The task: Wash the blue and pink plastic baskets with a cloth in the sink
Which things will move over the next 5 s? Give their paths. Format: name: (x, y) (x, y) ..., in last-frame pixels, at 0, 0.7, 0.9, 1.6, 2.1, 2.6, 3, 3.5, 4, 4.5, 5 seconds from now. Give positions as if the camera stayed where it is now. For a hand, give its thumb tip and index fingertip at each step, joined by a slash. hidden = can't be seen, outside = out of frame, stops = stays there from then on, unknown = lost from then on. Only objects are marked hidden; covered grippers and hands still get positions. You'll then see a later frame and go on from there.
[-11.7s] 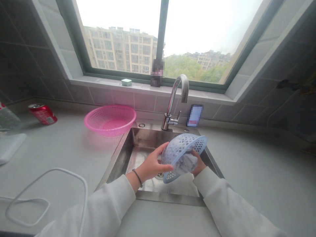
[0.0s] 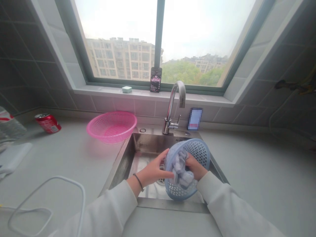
blue plastic basket: (188, 168) (187, 168) (187, 166) (186, 170) (189, 168) (180, 166) (182, 169) (184, 169) (174, 157) (182, 162) (180, 165)
grey-white cloth: (182, 169) (184, 166) (179, 177) (182, 169) (181, 168) (181, 166) (181, 166) (180, 168) (172, 171) (166, 174) (176, 159)
left hand: (175, 178)/(169, 150) (175, 171)/(170, 148) (174, 171)/(169, 148) (174, 170)/(170, 149) (172, 165)/(170, 149) (172, 166)/(168, 147) (172, 165)/(170, 148) (171, 164)/(170, 147) (162, 154)/(159, 140) (166, 158)/(165, 144) (171, 166)/(167, 146)
right hand: (175, 164)/(171, 158) (178, 158)/(174, 156) (172, 168)/(168, 162) (175, 164)/(172, 157) (174, 165)/(171, 158) (176, 161)/(173, 157) (174, 166)/(170, 161) (173, 163)/(169, 160) unknown

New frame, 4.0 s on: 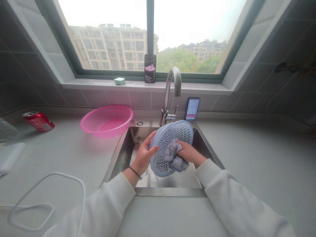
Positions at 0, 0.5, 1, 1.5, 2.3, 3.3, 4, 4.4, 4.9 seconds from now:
blue plastic basket: (171, 147) (180, 152) (177, 155) (177, 151) (178, 151) (179, 154) (176, 158) (175, 158) (173, 160)
grey-white cloth: (170, 161) (164, 164) (173, 150) (173, 156) (173, 169) (167, 172) (172, 152) (169, 166) (170, 167)
left hand: (159, 146)/(156, 132) (163, 148)/(162, 135) (169, 156)/(164, 137) (169, 157)/(164, 137) (167, 155)/(164, 138) (167, 154)/(165, 140) (168, 152)/(163, 139) (168, 150)/(163, 141) (165, 150)/(161, 142)

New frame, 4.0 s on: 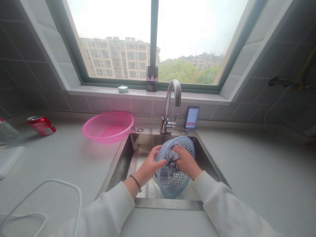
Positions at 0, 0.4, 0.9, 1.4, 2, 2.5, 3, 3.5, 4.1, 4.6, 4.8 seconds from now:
blue plastic basket: (175, 167) (175, 167) (172, 168) (171, 169) (168, 171) (168, 170) (160, 162) (159, 172) (162, 169) (163, 170) (159, 176)
grey-white cloth: (171, 160) (168, 175) (169, 176) (170, 162) (188, 145) (190, 144) (195, 142) (168, 158) (173, 152) (179, 148) (169, 163)
left hand: (168, 160)/(162, 147) (167, 158)/(162, 149) (165, 158)/(161, 150) (152, 157)/(154, 144) (149, 163)/(157, 157) (152, 164)/(156, 162) (152, 151)/(152, 154) (165, 167)/(166, 150) (165, 159)/(167, 155) (166, 161)/(169, 154) (166, 162)/(170, 155)
right hand: (177, 158)/(170, 155) (171, 168)/(161, 165) (172, 170)/(163, 168) (173, 159)/(170, 158) (189, 144)/(192, 139) (192, 144)/(195, 139) (195, 142)/(199, 138) (171, 164)/(165, 159) (174, 154)/(171, 146) (179, 151)/(176, 146) (170, 164)/(167, 159)

